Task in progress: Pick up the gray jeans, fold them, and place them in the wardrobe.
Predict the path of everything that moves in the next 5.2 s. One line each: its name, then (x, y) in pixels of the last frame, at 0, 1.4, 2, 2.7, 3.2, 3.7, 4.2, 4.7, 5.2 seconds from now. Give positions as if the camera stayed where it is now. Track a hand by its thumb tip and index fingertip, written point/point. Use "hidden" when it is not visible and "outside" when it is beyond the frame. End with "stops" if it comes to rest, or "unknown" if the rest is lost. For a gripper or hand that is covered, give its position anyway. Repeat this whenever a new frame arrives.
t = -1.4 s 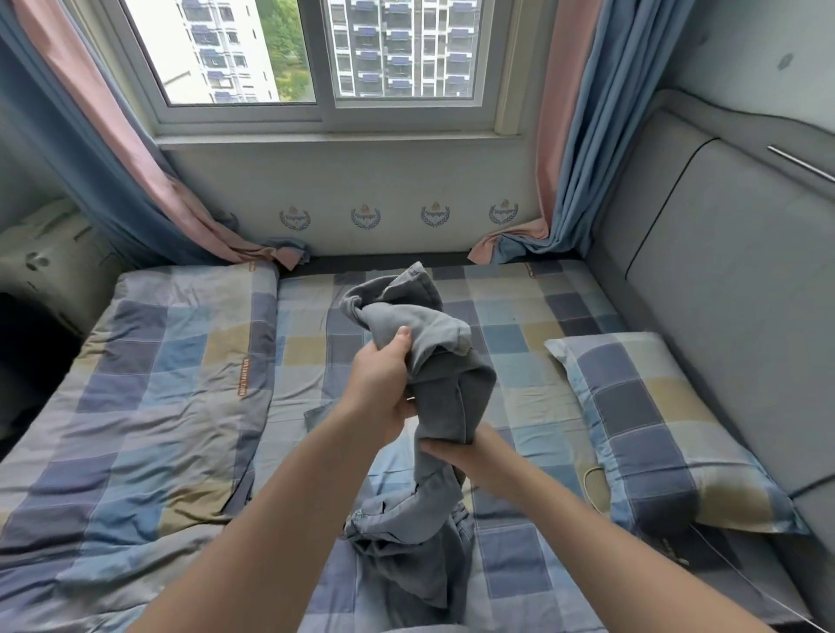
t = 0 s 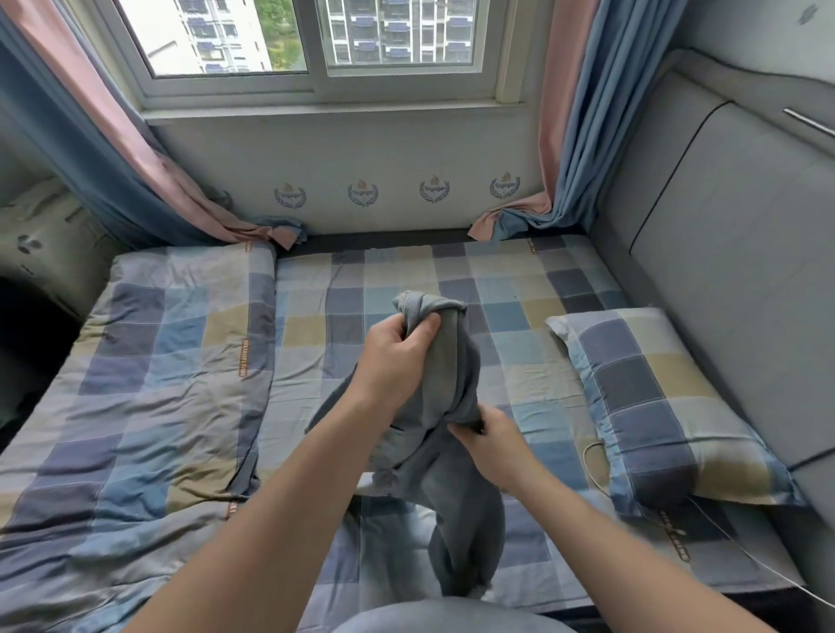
gray jeans: (433, 437) (401, 486) (450, 442) (382, 453) (401, 439) (430, 417) (409, 443) (432, 443) (429, 426)
left hand: (431, 312)/(434, 334) (370, 376)/(383, 385) (460, 403)/(440, 382) (395, 334)/(401, 340) (407, 382)/(400, 343) (359, 380)/(368, 349) (387, 326)/(410, 318) (363, 371)/(379, 352) (309, 379)/(320, 375)
right hand: (449, 419)/(446, 414) (413, 479)/(414, 424) (470, 304)/(469, 319) (406, 423)/(419, 354) (445, 335)/(443, 357) (519, 321)/(517, 343) (433, 386)/(455, 335) (492, 324)/(470, 322) (516, 327)/(517, 326)

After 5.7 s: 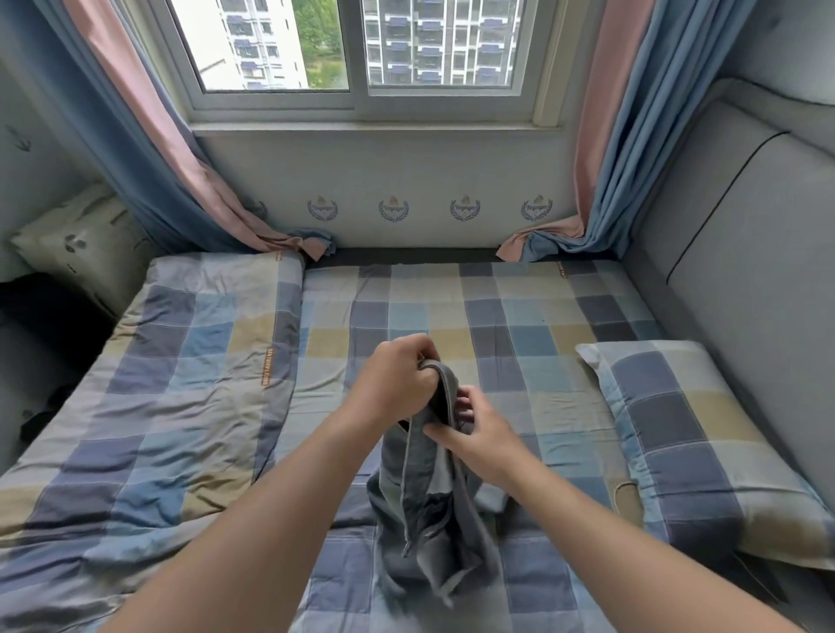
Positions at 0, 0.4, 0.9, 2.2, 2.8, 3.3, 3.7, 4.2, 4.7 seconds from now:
gray jeans: (431, 489) (430, 451) (420, 453) (429, 461) (429, 313) outside outside hidden hidden
left hand: (422, 368)/(436, 369) (346, 361)/(359, 353) (265, 395)/(267, 387) (308, 403)/(316, 389) (242, 156)/(246, 167) outside unknown
right hand: (425, 427)/(438, 396) (521, 385)/(505, 383) (597, 383)/(585, 376) (557, 396)/(554, 383) (613, 100)/(617, 120) outside outside unknown

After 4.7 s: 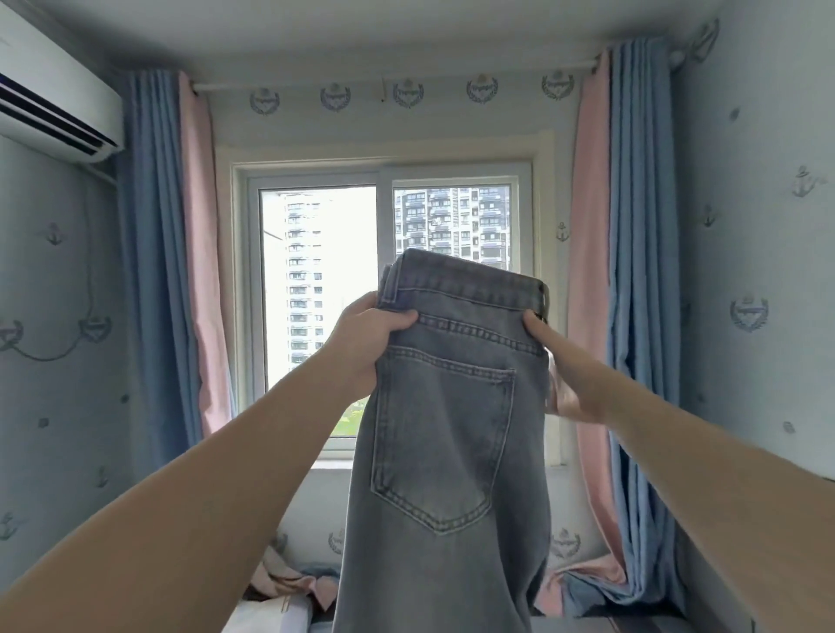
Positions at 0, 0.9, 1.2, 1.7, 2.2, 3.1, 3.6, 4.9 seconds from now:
gray jeans: (450, 457) hidden hidden hidden outside outside outside outside
left hand: (416, 320)/(417, 303) outside outside outside outside outside outside outside
right hand: (508, 319)/(495, 343) (191, 219)/(170, 207) outside/(25, 107) outside outside outside outside outside

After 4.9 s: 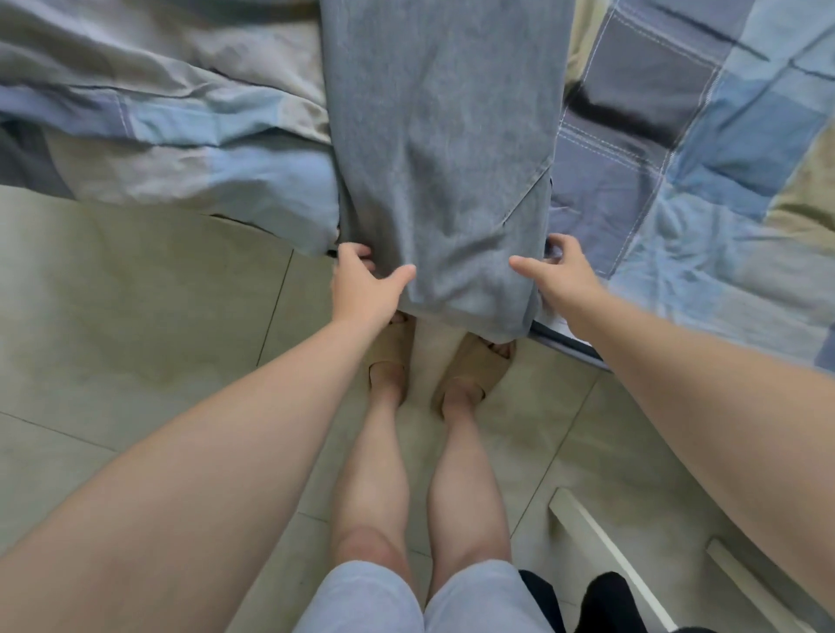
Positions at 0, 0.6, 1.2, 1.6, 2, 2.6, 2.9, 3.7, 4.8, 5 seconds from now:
gray jeans: (444, 157) (452, 166) (437, 79) outside outside outside outside outside outside outside
left hand: (409, 266)/(365, 255) (401, 297)/(386, 285) (246, 396)/(258, 368) (63, 527)/(116, 494) outside outside outside outside (273, 64)/(220, 11) (272, 103)/(209, 87)
right hand: (510, 257)/(538, 244) (495, 316)/(494, 313) (561, 477)/(584, 464) outside outside outside outside outside (419, 150)/(456, 167) (397, 164)/(444, 200)

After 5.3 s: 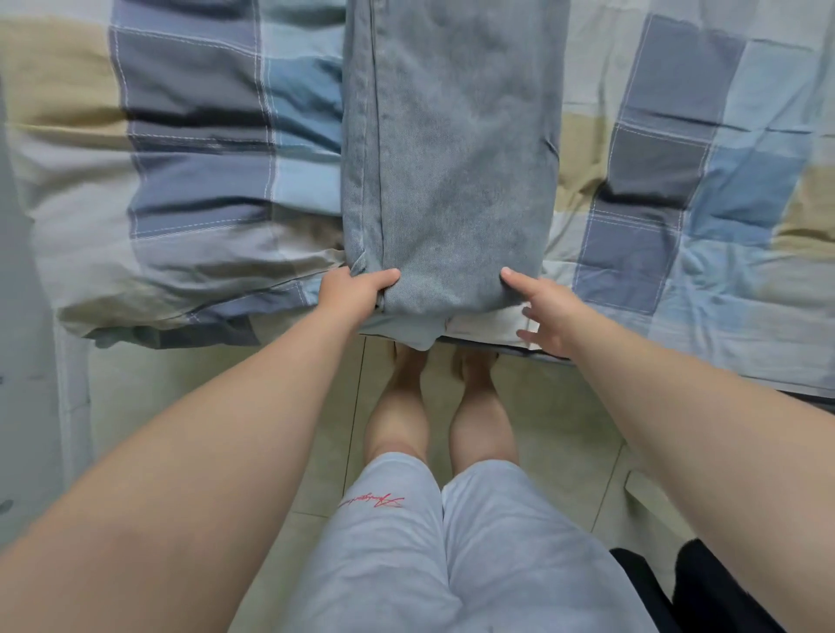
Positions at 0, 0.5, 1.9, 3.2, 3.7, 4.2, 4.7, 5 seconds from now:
gray jeans: (451, 163) (457, 193) (464, 128) (484, 215) (620, 435) hidden hidden hidden
left hand: (397, 276)/(386, 279) (389, 375)/(374, 374) (456, 88)/(427, 52) (451, 154)/(409, 212) (541, 341)/(468, 332) outside unknown
right hand: (497, 270)/(504, 275) (506, 371)/(519, 359) (498, 69)/(520, 40) (554, 185)/(531, 212) (725, 455)/(736, 407) unknown

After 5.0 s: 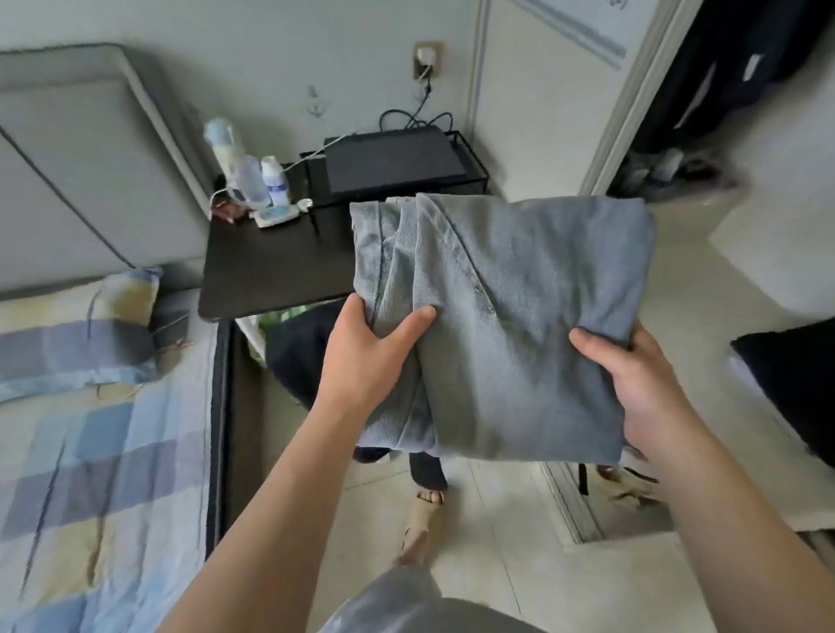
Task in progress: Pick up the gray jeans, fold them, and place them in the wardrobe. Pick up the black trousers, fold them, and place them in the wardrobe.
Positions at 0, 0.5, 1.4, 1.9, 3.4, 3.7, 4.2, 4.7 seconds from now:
gray jeans: (502, 329) (665, 273) (678, 304) (662, 304) (710, 291) stops
black trousers: (311, 355) (311, 355) (311, 355) (311, 355) (311, 355) (311, 355) (311, 355) (479, 291)
left hand: (430, 307)/(397, 303) (632, 204)/(602, 199) (675, 260)/(655, 255) (628, 316)/(646, 291) (681, 303)/(683, 282) (689, 265)/(681, 244) (614, 265)/(608, 238) (462, 269)/(441, 255)
right hand: (565, 337)/(574, 309) (729, 269)/(745, 267) (717, 305)/(729, 311) (632, 334)/(659, 317) (703, 313)/(733, 300) (696, 293)/(726, 277) (622, 271)/(645, 246) (493, 255)/(489, 249)

